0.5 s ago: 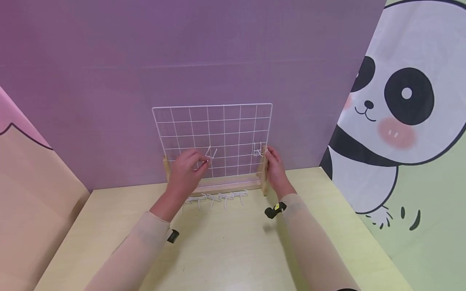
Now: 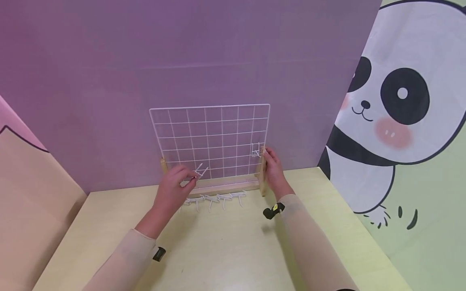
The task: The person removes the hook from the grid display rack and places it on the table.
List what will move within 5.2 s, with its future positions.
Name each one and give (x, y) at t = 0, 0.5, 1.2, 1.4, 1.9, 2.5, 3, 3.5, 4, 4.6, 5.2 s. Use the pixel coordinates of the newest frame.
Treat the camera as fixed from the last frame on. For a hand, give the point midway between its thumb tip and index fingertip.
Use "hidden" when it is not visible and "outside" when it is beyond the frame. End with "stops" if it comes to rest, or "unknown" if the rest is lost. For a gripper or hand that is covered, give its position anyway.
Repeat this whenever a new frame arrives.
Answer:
white wire hook: (200, 171) (192, 187) (190, 200) (191, 201) (192, 205) (192, 207) (192, 207) (192, 208) (192, 208) (187, 209) (187, 209)
left hand: (192, 177) (183, 191) (181, 204) (181, 206) (181, 210) (181, 211) (182, 213) (183, 214) (184, 212) (204, 190) (234, 165)

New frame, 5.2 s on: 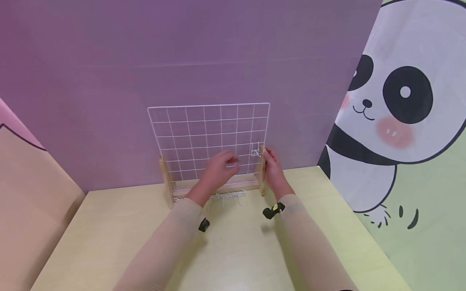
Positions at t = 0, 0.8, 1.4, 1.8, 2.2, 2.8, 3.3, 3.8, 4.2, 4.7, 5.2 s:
white wire hook: (256, 150) (256, 150) (257, 148) (257, 149) (255, 146) (255, 146) (242, 150) (238, 160) (229, 167) (221, 175) (209, 184)
left hand: (233, 164) (255, 157) (255, 157) (254, 156) (253, 152) (250, 151) (241, 156) (231, 165) (221, 171) (212, 178) (202, 184)

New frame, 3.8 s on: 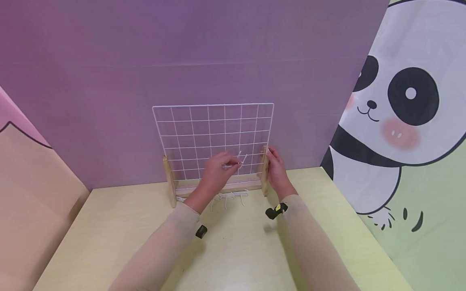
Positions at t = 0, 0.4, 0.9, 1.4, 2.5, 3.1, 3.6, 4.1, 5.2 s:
white wire hook: (241, 160) (232, 167) (224, 175) (212, 184) (207, 196) (208, 201) (208, 203) (208, 206) (208, 210)
left hand: (234, 165) (224, 171) (215, 178) (205, 184) (197, 197) (198, 203) (198, 204) (199, 209) (199, 211)

